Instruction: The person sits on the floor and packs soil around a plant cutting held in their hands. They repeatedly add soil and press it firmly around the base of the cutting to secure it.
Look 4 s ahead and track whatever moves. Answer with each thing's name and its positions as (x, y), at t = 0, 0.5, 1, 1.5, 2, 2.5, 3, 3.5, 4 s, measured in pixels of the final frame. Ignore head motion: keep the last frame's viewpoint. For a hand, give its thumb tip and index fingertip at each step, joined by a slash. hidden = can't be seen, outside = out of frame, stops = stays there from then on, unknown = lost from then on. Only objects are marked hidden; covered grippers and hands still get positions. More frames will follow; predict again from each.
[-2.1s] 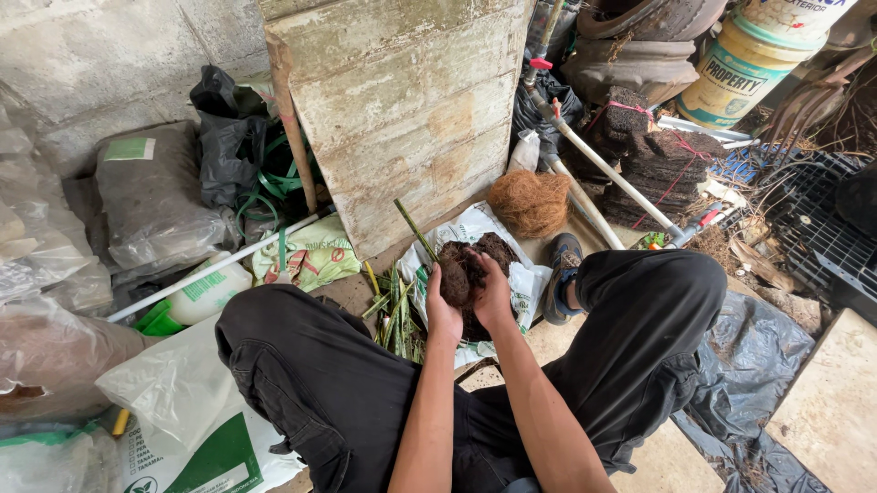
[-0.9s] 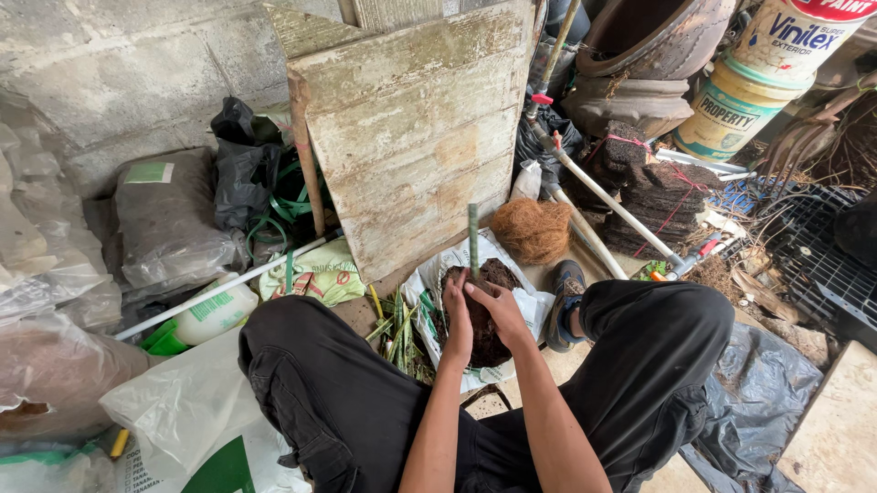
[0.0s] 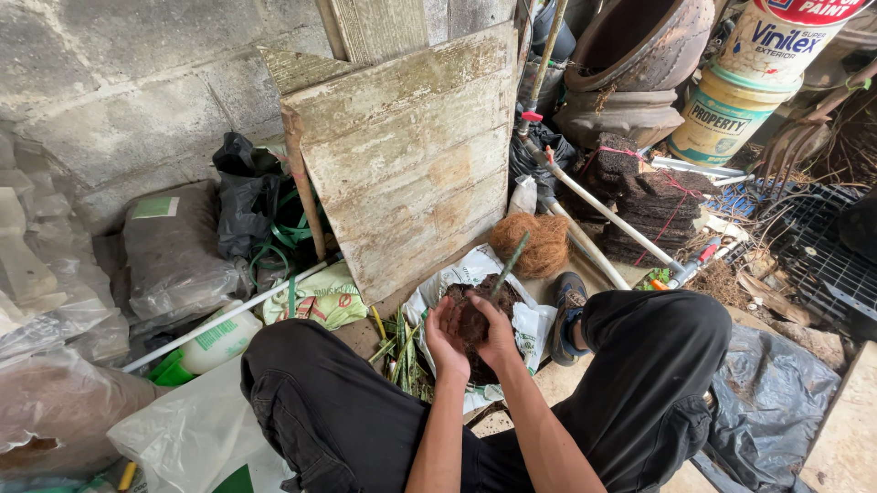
left hand: (426, 311)/(443, 296) (430, 312)/(451, 306) (425, 318)/(454, 307) (425, 318)/(448, 304) (435, 311)/(456, 304) (482, 312)/(456, 292) (487, 314)/(457, 291) (492, 316)/(464, 291) (479, 311)/(461, 291)
right hand: (476, 301)/(470, 297) (462, 310)/(453, 308) (458, 312)/(455, 307) (460, 307)/(450, 298) (469, 301)/(465, 302) (478, 289)/(462, 291) (481, 289)/(467, 292) (483, 289)/(476, 296) (496, 286)/(472, 290)

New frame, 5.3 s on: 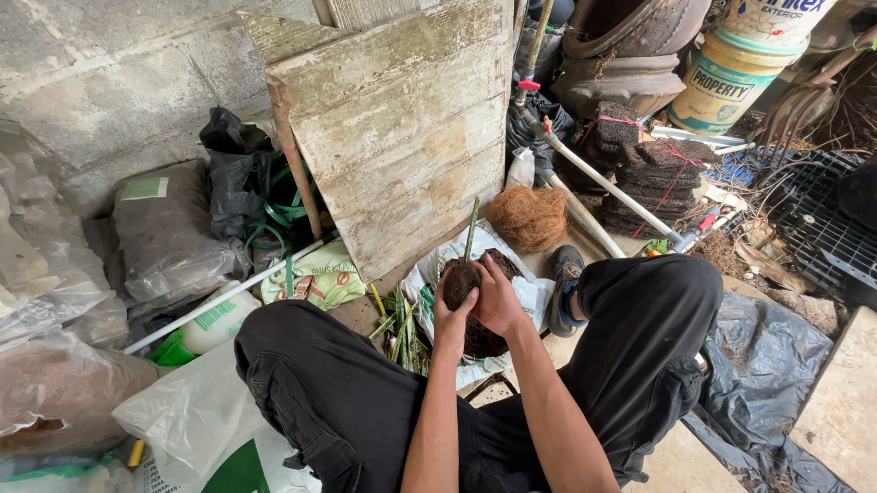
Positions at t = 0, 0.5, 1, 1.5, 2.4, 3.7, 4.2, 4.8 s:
left hand: (475, 290)/(454, 270) (470, 288)/(452, 270) (454, 281)/(452, 269) (448, 281)/(446, 271) (442, 284)/(445, 274) (431, 284)/(444, 273) (471, 284)/(447, 263) (447, 282)/(449, 266)
right hand: (489, 257)/(463, 261) (487, 257)/(461, 262) (487, 258)/(460, 261) (472, 270)/(457, 260) (461, 277)/(459, 264) (456, 287)/(454, 264) (486, 264)/(471, 269) (487, 265)/(472, 264)

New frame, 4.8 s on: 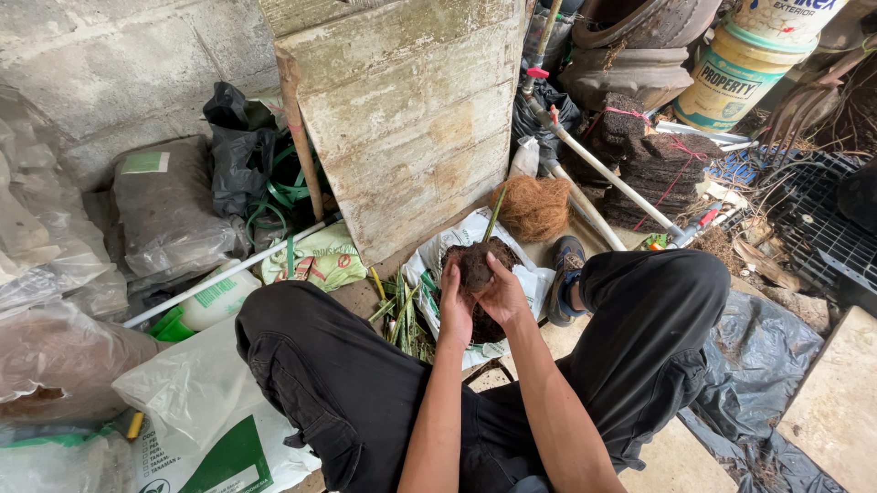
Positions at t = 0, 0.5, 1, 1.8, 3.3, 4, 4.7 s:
left hand: (453, 269)/(454, 254) (512, 296)/(476, 259) (477, 278)/(453, 253) (503, 301)/(466, 257) (483, 287)/(472, 259) (485, 286)/(471, 260) (473, 278)/(466, 263)
right hand: (493, 254)/(477, 252) (490, 255)/(480, 260) (500, 249)/(472, 247) (493, 255)/(474, 258) (484, 256)/(471, 262) stops

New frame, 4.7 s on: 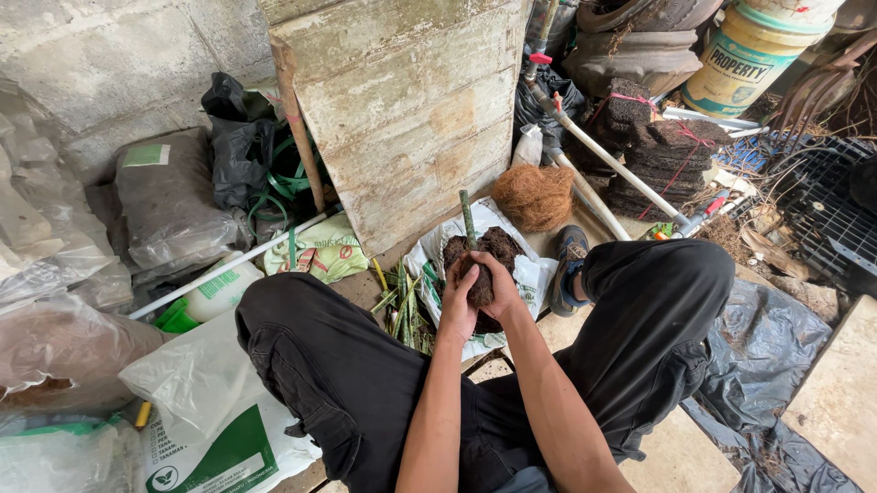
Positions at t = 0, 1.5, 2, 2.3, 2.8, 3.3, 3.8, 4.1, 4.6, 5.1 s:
soil ball with green plant cutting: (477, 278) (474, 281) (481, 280) (481, 281) (470, 280) (460, 284) (437, 287) (440, 291) (438, 296) (435, 301)
left hand: (473, 270)/(467, 255) (464, 264)/(457, 253) (475, 267)/(468, 250) (478, 268)/(468, 248) (448, 266)/(454, 256) (443, 265)/(448, 267) (436, 272)/(422, 276) (440, 277)/(424, 280) (441, 282)/(416, 296) (436, 286)/(419, 291)
right hand: (479, 253)/(469, 259) (475, 252)/(463, 261) (481, 255)/(471, 259) (483, 255)/(470, 259) (475, 250)/(461, 259) (462, 256)/(452, 254) (489, 299)/(484, 304) (476, 321)/(487, 317) (464, 304)/(466, 310) (460, 280)/(463, 292)

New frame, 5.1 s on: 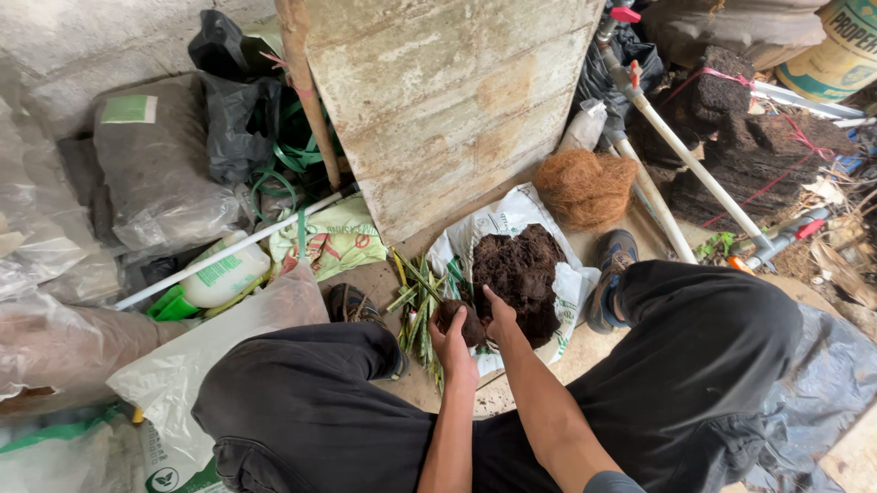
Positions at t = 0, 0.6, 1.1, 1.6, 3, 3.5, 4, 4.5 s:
soil ball with green plant cutting: (458, 323) (457, 323) (467, 312) (493, 314) (497, 317) (497, 314) (499, 318) (502, 321)
left hand: (461, 310)/(440, 306) (461, 308)/(440, 303) (434, 304)/(463, 290) (483, 311)/(478, 288) (488, 305)/(484, 292) (481, 303)/(484, 292) (483, 304)/(481, 290) (486, 306)/(491, 297)
right hand: (486, 285)/(487, 297) (490, 290)/(491, 298) (516, 271)/(510, 264) (556, 253)/(536, 246) (515, 308)/(513, 276) (574, 291)/(509, 275) (535, 306)/(511, 272) (550, 310)/(518, 273)

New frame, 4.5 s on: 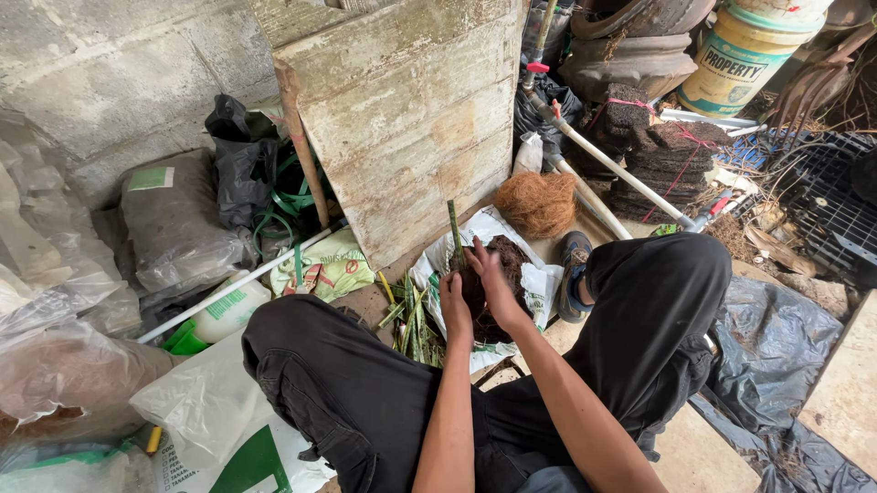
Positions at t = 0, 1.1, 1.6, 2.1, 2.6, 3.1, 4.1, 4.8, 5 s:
left hand: (455, 276)/(460, 274) (452, 273)/(452, 270) (471, 273)/(462, 274) (490, 283)/(481, 279) (462, 274)/(455, 265) (445, 271)/(461, 264) (456, 271)/(461, 262) (451, 272)/(454, 256) (453, 271)/(456, 257)
right hand: (497, 251)/(474, 240) (507, 246)/(483, 242) (498, 252)/(490, 232) (497, 246)/(481, 249) (479, 259)/(475, 275) (478, 260)/(472, 267) (488, 259)/(473, 257) (466, 271)/(470, 251) (467, 269)/(465, 250)

